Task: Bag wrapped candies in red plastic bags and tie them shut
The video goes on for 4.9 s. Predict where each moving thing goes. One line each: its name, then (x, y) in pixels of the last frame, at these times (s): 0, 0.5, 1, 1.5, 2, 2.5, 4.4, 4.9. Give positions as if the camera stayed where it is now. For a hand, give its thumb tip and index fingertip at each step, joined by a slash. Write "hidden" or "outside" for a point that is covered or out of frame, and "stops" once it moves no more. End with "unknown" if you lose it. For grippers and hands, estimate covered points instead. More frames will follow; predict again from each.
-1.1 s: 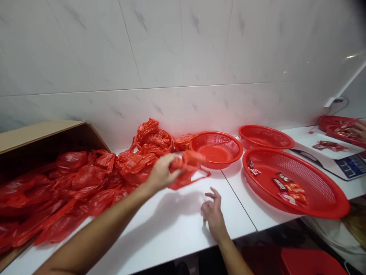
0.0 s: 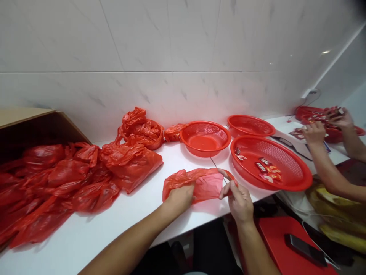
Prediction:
red plastic bag: (196, 186) (207, 197) (217, 196) (219, 194) (206, 194) stops
handful of wrapped candies: (240, 155) (240, 155) (240, 155) (240, 155) (240, 155) (235, 156) (266, 170) (262, 169)
left hand: (192, 195)/(196, 186) (206, 222)/(204, 197) (214, 220)/(211, 201) (208, 200)/(200, 204) (192, 204)/(195, 187) (193, 200)/(197, 187) (193, 198)/(197, 186) (193, 200)/(194, 186)
right hand: (231, 180)/(224, 194) (236, 180)/(231, 182) (213, 196)/(209, 197) (216, 205)/(215, 193) (245, 140)/(246, 140) (234, 165)/(229, 157) (271, 182)/(264, 177) (261, 175)/(259, 171)

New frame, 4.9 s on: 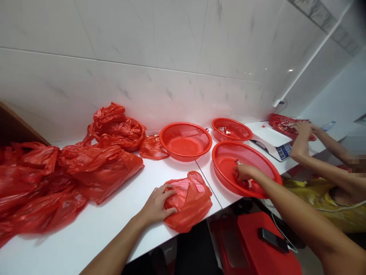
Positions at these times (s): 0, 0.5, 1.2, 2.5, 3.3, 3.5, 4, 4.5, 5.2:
red plastic bag: (188, 202) (181, 204) (181, 197) (179, 223) (162, 230) (150, 241) (150, 214) (127, 235) outside
handful of wrapped candies: (241, 173) (169, 186) (178, 199) hidden hidden hidden hidden hidden hidden
left hand: (175, 208)/(177, 193) (170, 197)/(172, 183) (153, 189)/(155, 181) (173, 198)/(168, 206) (165, 191)/(178, 196) (169, 204)/(172, 210) (133, 210)/(138, 205) (138, 221)/(139, 223) (147, 165)/(148, 162)
right hand: (241, 178)/(239, 175) (167, 198)/(157, 196) (209, 179)/(216, 165) (179, 186)/(177, 206) (179, 198)/(171, 203) (167, 210)/(155, 205) (194, 204)/(192, 218) (157, 250)/(148, 240) (183, 209)/(183, 214)

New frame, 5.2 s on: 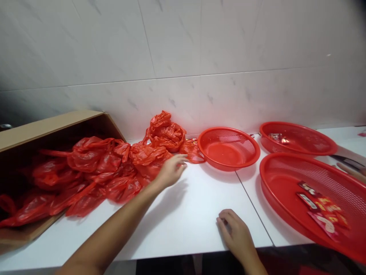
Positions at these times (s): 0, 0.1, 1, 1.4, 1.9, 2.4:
red plastic bag: (192, 150) (192, 150) (198, 197) (199, 199) (212, 206) (227, 207)
left hand: (186, 164)/(187, 161) (198, 168)/(200, 163) (170, 213)/(169, 221) (164, 196)/(159, 193) (197, 219)/(200, 189) (209, 227)/(211, 201)
right hand: (220, 219)/(219, 223) (221, 218)/(220, 223) (214, 191)/(219, 180) (226, 197)/(224, 189) (256, 235)/(237, 219) (226, 215)/(225, 214)

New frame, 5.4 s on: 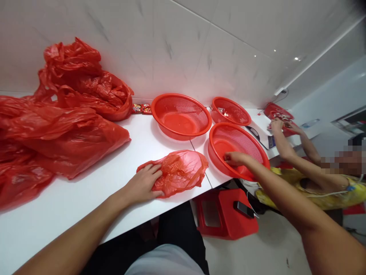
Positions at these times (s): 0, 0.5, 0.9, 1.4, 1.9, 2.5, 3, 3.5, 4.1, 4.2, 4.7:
red plastic bag: (178, 172) (181, 174) (175, 175) (164, 177) (170, 179) (163, 169) (135, 153) (150, 154) (148, 151) (146, 154) (140, 155)
handful of wrapped candies: (229, 158) (216, 175) (186, 214) (166, 175) (173, 175) (141, 207) hidden hidden hidden hidden hidden

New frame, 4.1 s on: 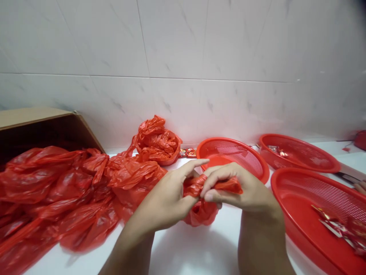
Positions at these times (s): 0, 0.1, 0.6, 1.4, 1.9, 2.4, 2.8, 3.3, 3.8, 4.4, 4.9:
red plastic bag: (201, 202) (199, 204) (193, 207) (209, 229) outside outside stops
bundle of red plastic bags: (134, 183) (134, 183) (134, 183) (134, 183) (134, 183) (134, 183) (134, 183) (134, 183) (153, 193) (165, 197) (166, 206)
left hand: (205, 194)/(209, 160) (203, 189)/(208, 162) (198, 177)/(210, 173) (219, 188)/(225, 185) outside (48, 253)/(43, 240) (84, 249)/(60, 247) (66, 259)/(33, 253) (146, 167)/(143, 169) (147, 198)/(148, 185) (157, 204)/(163, 184)
right hand: (204, 197)/(204, 200) (207, 186)/(200, 187) (200, 174)/(192, 172) (203, 213)/(210, 228) unknown

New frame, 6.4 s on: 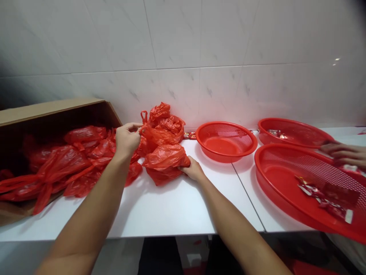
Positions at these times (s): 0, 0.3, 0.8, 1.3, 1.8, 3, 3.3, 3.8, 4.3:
red plastic bag: (156, 137) (159, 144) (163, 139) (187, 189) (177, 169) (174, 161) (182, 158) (186, 169) (189, 182)
bundle of red plastic bags: hidden (169, 163) (173, 160) (156, 144) stops
left hand: (145, 128)/(144, 129) (150, 124)/(145, 118) (153, 126)/(155, 126) (185, 166)/(178, 170) (170, 157)/(170, 161) unknown

